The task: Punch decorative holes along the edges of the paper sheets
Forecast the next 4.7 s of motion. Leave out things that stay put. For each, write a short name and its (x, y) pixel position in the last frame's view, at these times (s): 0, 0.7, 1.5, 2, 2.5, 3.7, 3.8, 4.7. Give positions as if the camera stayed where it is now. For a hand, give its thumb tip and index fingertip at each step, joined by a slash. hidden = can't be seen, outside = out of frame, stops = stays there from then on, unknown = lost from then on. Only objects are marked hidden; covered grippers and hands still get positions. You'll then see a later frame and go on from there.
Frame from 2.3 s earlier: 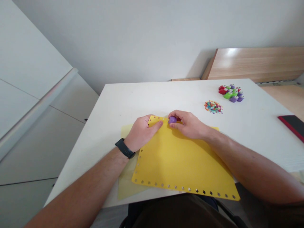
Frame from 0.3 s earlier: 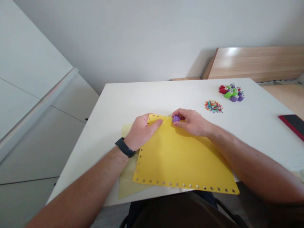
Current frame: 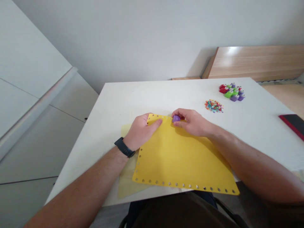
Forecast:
left hand: (163, 120)/(161, 122) (162, 119)/(161, 121) (161, 118)/(160, 119) (161, 118)/(160, 119) (161, 118)/(160, 119) (161, 118)/(160, 119) (160, 118)/(159, 119) (159, 120)/(157, 116)

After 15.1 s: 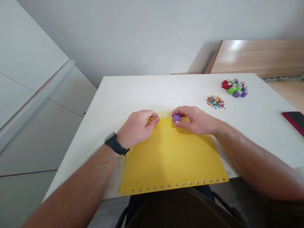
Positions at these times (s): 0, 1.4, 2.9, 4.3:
purple craft hole punch: (177, 118) (176, 119) (180, 115) (198, 94)
right hand: (177, 124)/(173, 120) (177, 124)/(173, 120) (180, 120)/(177, 116) (200, 90)/(195, 96)

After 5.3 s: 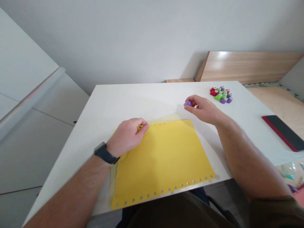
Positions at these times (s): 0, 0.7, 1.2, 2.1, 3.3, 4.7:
purple craft hole punch: (188, 104) (172, 120) (172, 122) (172, 123) (172, 122) (175, 121)
right hand: (187, 107)/(186, 104) (174, 124)/(168, 118) (173, 127)/(168, 121) (173, 128)/(169, 125) (171, 127)/(170, 126) (176, 127)/(173, 124)

